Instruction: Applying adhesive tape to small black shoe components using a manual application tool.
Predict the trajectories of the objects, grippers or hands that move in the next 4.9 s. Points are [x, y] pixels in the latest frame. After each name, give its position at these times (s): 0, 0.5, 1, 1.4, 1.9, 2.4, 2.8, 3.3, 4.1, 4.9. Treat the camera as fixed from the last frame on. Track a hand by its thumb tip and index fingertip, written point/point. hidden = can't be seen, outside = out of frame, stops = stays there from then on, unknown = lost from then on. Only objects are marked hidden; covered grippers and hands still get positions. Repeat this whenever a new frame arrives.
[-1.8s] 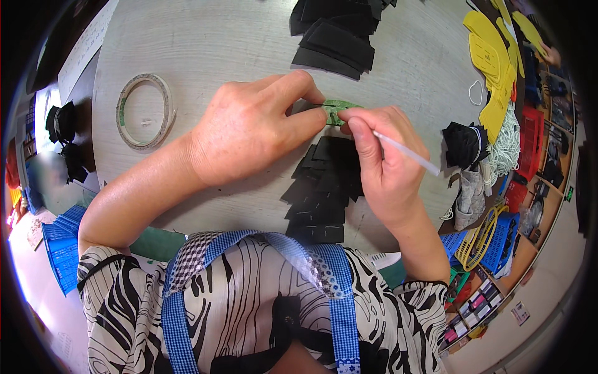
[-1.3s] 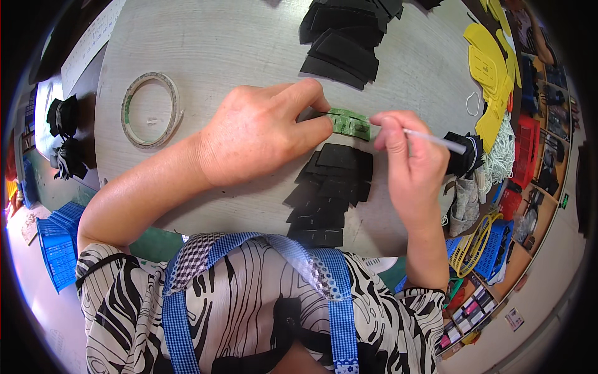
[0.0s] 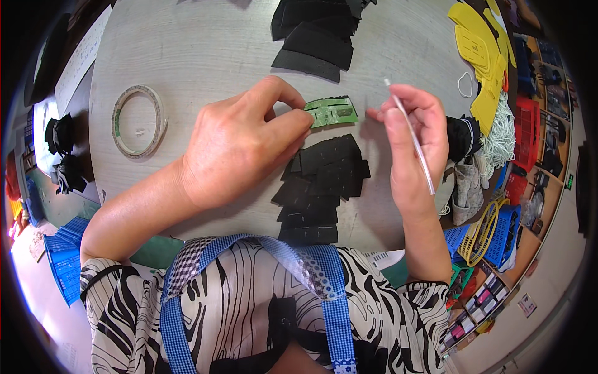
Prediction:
green slotted template: [331, 112] [331, 111] [328, 110] [329, 111] [323, 130] [326, 96] [327, 97] [315, 95] [328, 98] [322, 97]
thin translucent white pen: [410, 134] [408, 126] [382, 133] [399, 113] [394, 145] [416, 118] [398, 115] [366, 100] [417, 117] [383, 115]
black fabric piece: [329, 99] [334, 144] [334, 144] [334, 144] [334, 144] [334, 144] [334, 144] [334, 144] hidden hidden
black fabric piece: [306, 65] [306, 65] [306, 65] [306, 65] [318, 95] [323, 147] stops
black fabric piece: [318, 44] [318, 44] [318, 44] [318, 44] [318, 44] [318, 44] [318, 44] [318, 44] [327, 92] [329, 126]
left hand: [291, 132]/[305, 119] [295, 131]/[308, 118] [294, 134]/[308, 119] [293, 137]/[306, 122] [274, 144]/[295, 133] [280, 104]/[298, 93] [281, 107]/[297, 94] [278, 110]/[299, 95] [284, 111]/[300, 98] [285, 115]/[303, 99]
right hand: [410, 113]/[394, 85] [370, 109]/[358, 110] [333, 117]/[338, 118] [343, 104]/[347, 107] [360, 114]/[351, 93] [385, 97]/[367, 89] [346, 100]/[346, 101] [324, 88]/[327, 90] [392, 96]/[372, 82] [331, 100]/[334, 103]

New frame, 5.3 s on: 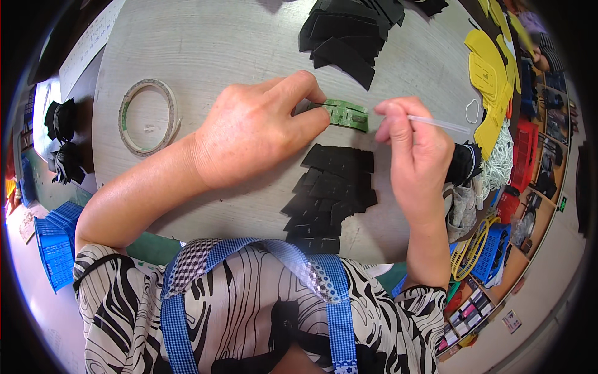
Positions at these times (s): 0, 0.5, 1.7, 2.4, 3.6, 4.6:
green slotted template: [346, 115] [348, 134] [340, 104] [336, 166] [344, 106] [343, 125]
thin translucent white pen: [422, 120] [417, 154] [397, 121] [373, 86] [409, 137] [425, 149]
black fabric piece: [344, 60] [344, 103] [313, 88] [353, 164] [351, 167] hidden
black fabric piece: hidden [347, 52] [347, 52] [333, 61] [345, 101] [345, 101]
left hand: [299, 129]/[321, 117] [297, 134]/[320, 126] [300, 112]/[326, 100] [289, 159]/[310, 154] [306, 109]/[322, 101] [301, 123]/[318, 117]
right hand: [381, 104]/[374, 108] [383, 129]/[378, 110] [352, 102]/[355, 104] [357, 76]/[360, 62] [366, 113]/[364, 114] [401, 130]/[391, 123]

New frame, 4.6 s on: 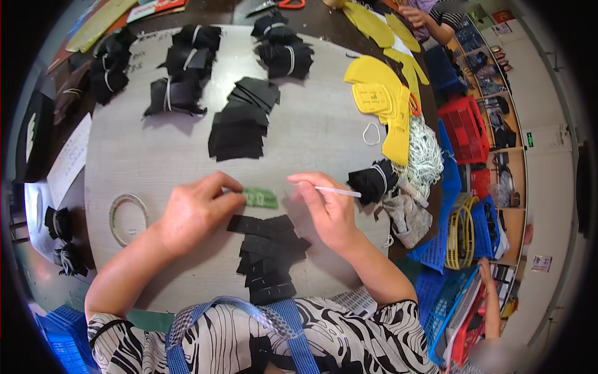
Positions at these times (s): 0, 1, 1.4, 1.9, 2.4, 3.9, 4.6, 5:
green slotted template: [259, 198] [258, 209] [254, 208] [263, 209] [265, 220] [252, 180] [270, 220] [235, 203]
thin translucent white pen: [326, 189] [357, 119] [339, 129] [313, 144] [286, 161] [293, 180] [278, 168] [276, 156]
black fabric piece: [237, 151] [237, 151] [237, 151] [237, 151] [237, 151] [237, 151] [269, 210] [264, 215]
left hand: [229, 207]/[238, 200] [228, 219]/[236, 211] [229, 218]/[235, 211] [237, 219]/[243, 211] [236, 232]/[241, 223] [231, 200]/[240, 187] [238, 229]/[249, 220] [205, 211]/[212, 202]
right hand: [299, 185]/[292, 182] [340, 104]/[325, 97] [379, 65]/[370, 61] [304, 102]/[299, 88] [265, 158]/[261, 150] [255, 182]/[260, 182] [261, 159]/[256, 146] [256, 156]/[256, 149]

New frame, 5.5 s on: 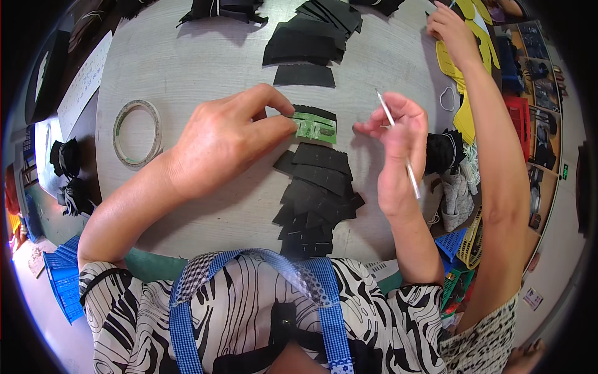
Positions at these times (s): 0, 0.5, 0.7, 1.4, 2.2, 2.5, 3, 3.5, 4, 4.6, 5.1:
green slotted template: [314, 128] [316, 121] [314, 119] [316, 120] [314, 112] [312, 111] [307, 111] [327, 156] [314, 170] [313, 113] [308, 111]
thin translucent white pen: [400, 142] [385, 138] [379, 133] [376, 120] [396, 120] [376, 125] [365, 112] [334, 60] [368, 138] [386, 128] [362, 123]
black fabric piece: [305, 76] [305, 76] [305, 76] [305, 76] [313, 106] [311, 106] [311, 106] [327, 144] [315, 165] stops
black fabric piece: hidden hidden hidden hidden [292, 53] [292, 53] [292, 53] [290, 49] [306, 112] [313, 107] [313, 107]
left hand: [270, 135]/[287, 124] [277, 128]/[292, 117] [276, 132]/[291, 118] [278, 134]/[291, 122] [276, 124]/[288, 112] [278, 126]/[292, 113] [275, 133]/[293, 115] [283, 158]/[300, 146] [271, 179]/[286, 167] [275, 124]/[289, 112] [275, 130]/[293, 115]
right hand: [393, 119]/[379, 96] [344, 123]/[337, 123] [330, 122]/[332, 123] [331, 112]/[333, 116] [370, 102]/[350, 102] [336, 111]/[334, 112] [311, 110]/[316, 111] [321, 58]/[317, 41] [335, 122]/[337, 104] [340, 115]/[336, 116] [313, 114]/[319, 116]

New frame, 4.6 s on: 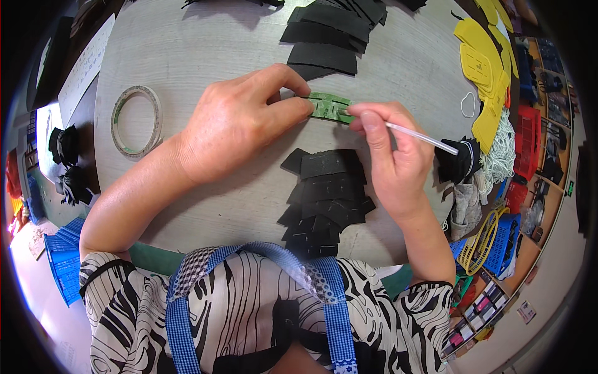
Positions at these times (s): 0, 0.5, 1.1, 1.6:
green slotted template: [330, 108] [325, 106] [345, 169] [328, 159]
thin translucent white pen: [406, 132] [383, 124] [365, 83] [388, 144]
black fabric piece: [330, 102] [330, 102] [351, 154] [356, 163]
black fabric piece: [310, 72] [310, 72] [311, 73] [325, 109]
left hand: [288, 117]/[303, 106] [287, 123]/[308, 108] [301, 164]/[316, 157] [280, 166]/[299, 156]
right hand: [360, 113]/[355, 114] [331, 110]/[336, 112] [352, 72]/[350, 56] [357, 122]/[360, 104]

